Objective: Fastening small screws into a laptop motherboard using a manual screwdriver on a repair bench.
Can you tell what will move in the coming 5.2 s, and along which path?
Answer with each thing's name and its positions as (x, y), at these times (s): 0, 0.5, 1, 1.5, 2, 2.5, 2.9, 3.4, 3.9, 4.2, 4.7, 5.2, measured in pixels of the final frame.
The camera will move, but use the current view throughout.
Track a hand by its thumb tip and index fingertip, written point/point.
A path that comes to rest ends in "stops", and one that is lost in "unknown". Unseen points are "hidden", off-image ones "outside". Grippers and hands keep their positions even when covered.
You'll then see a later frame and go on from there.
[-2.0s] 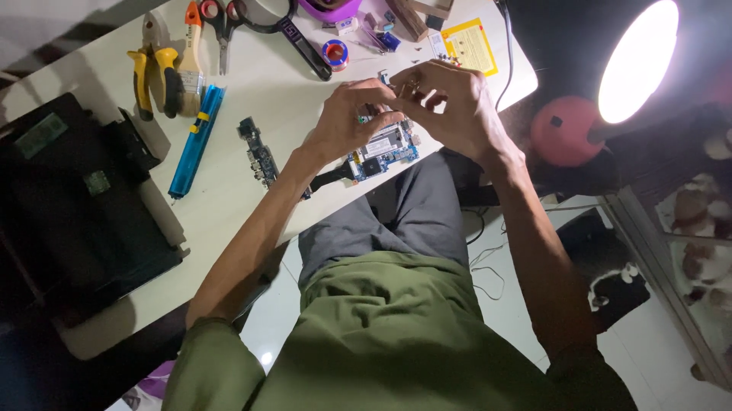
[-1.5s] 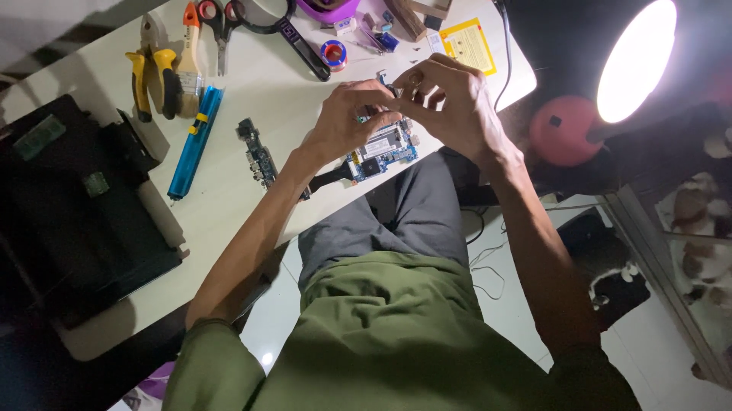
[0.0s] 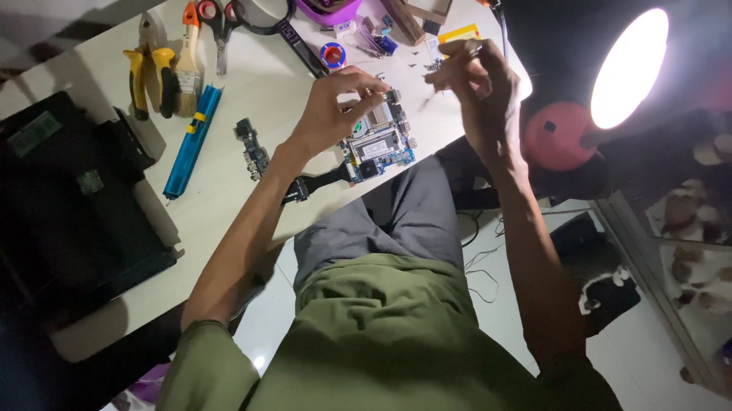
small screwdriver with amber handle: (448, 75) (439, 95) (433, 107) (447, 91) (453, 77) (451, 58) (453, 49) (447, 52) (388, 81) (387, 79) (432, 74) (433, 77)
left hand: (380, 97)/(387, 93) (375, 93)/(378, 88) (377, 104)/(382, 93) (372, 95)/(378, 83) stops
right hand: (449, 57)/(447, 54) (435, 100)/(435, 93) (425, 115)/(429, 90) (435, 106)/(443, 81) (441, 91)/(453, 62) (447, 62)/(458, 53) (452, 59)/(456, 57) (439, 54)/(445, 57) (370, 88)/(374, 79) (367, 87)/(369, 79) (442, 70)/(411, 72) (440, 65)/(426, 69)

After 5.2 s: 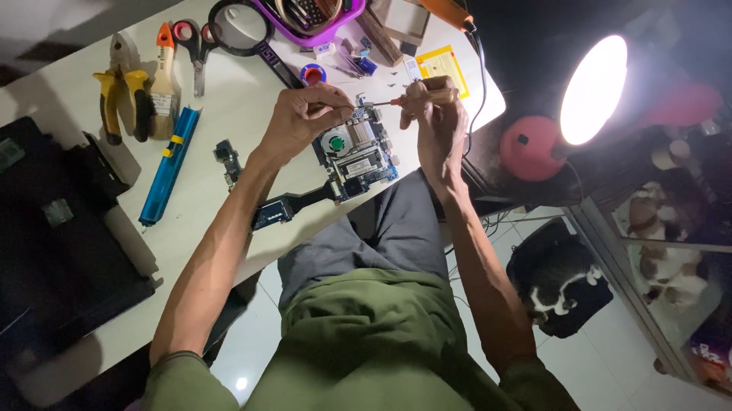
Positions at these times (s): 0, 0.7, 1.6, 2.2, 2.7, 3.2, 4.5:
small screwdriver with amber handle: (414, 99) (406, 100) (401, 94) (396, 89) (387, 88) (384, 88) (351, 98)
left hand: (351, 114)/(355, 104) (352, 113)/(355, 106) (350, 121)/(350, 114) (348, 140)/(344, 119) (351, 164)/(343, 118) (347, 167)/(341, 121) (351, 168)/(341, 123)
right hand: (421, 88)/(407, 91) (415, 93)/(403, 93) (399, 89)/(398, 94) (376, 88)/(381, 84) (363, 91)/(373, 89) (359, 93)/(368, 88) (356, 83)/(351, 77)

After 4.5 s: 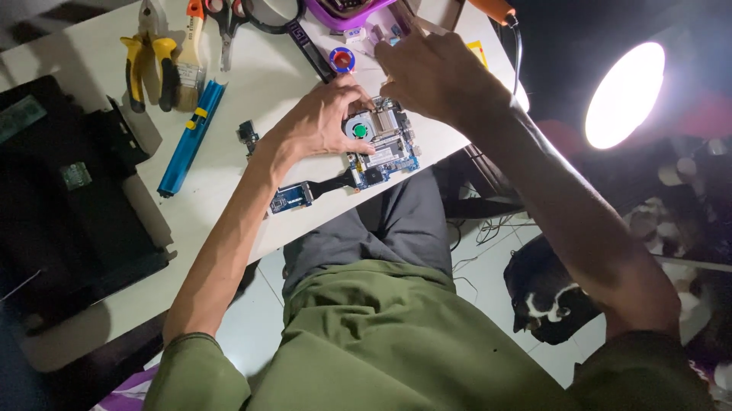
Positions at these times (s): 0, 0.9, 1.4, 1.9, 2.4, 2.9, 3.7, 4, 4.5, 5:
left hand: (372, 155)/(366, 109) (384, 105)/(376, 101) (379, 102)/(381, 101) (378, 115)/(381, 99) (386, 134)/(379, 100) (385, 134)/(381, 99) (387, 134)/(378, 98) (385, 135)/(379, 99) (388, 134)/(377, 104) (386, 134)/(385, 98)
right hand: (391, 67)/(388, 60) (387, 79)/(394, 81) (396, 63)/(407, 87) (404, 63)/(396, 76) (400, 58)/(409, 85) (394, 70)/(392, 78) (395, 59)/(398, 71) (392, 50)/(401, 62) (372, 78)/(396, 69) (407, 73)/(395, 68)

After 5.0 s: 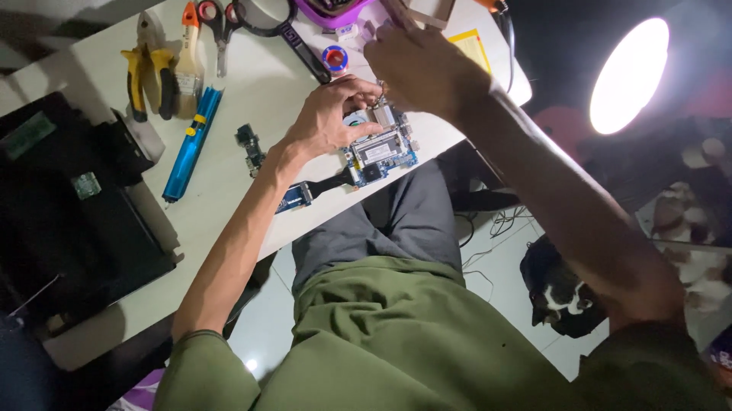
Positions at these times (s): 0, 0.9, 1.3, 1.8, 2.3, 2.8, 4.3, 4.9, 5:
small screwdriver with amber handle: (383, 87) (382, 96) hidden hidden hidden hidden (406, 113) (400, 120) (400, 120)
left hand: (382, 129)/(380, 93) (381, 130)/(379, 93) (382, 131)/(379, 93) (382, 130)/(380, 92) (382, 130)/(378, 95) (384, 130)/(376, 93) (381, 115)/(385, 105) (390, 124)/(394, 121) (393, 124)/(393, 121)
right hand: (401, 66)/(387, 62) (388, 62)/(388, 61) (383, 92)/(400, 69) (380, 89)/(391, 65) (374, 93)/(391, 67) (366, 90)/(405, 72) (404, 89)/(412, 91) (414, 91)/(433, 105) (421, 81)/(434, 107)

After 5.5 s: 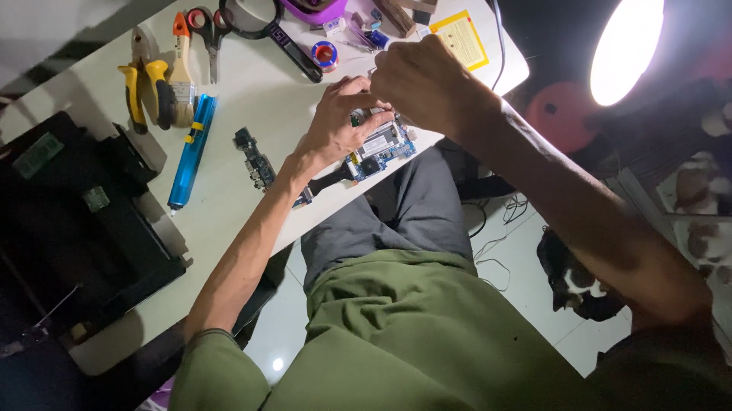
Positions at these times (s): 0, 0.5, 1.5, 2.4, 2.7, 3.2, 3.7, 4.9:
left hand: (394, 114)/(386, 111) (395, 116)/(390, 107) (388, 120)/(386, 108) (362, 109)/(382, 101) (371, 106)/(387, 103) (364, 123)/(366, 105) (361, 127)/(362, 100) (360, 132)/(361, 99)
right hand: (396, 76)/(402, 91) (402, 60)/(419, 92) (388, 98)/(407, 82) (381, 104)/(413, 78) (410, 92)/(404, 85) (381, 109)/(413, 97) (387, 105)/(419, 92) (387, 104)/(406, 80)

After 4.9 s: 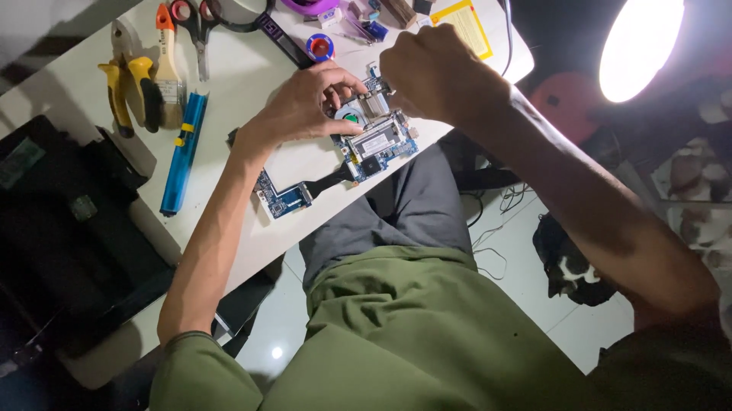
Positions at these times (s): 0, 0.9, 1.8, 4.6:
left hand: (362, 131)/(361, 96) (362, 131)/(363, 96) (361, 126)/(364, 92) (356, 124)/(326, 100)
right hand: (388, 100)/(409, 75) (395, 93)/(407, 81) (427, 209)/(433, 218) (381, 250)/(379, 260)

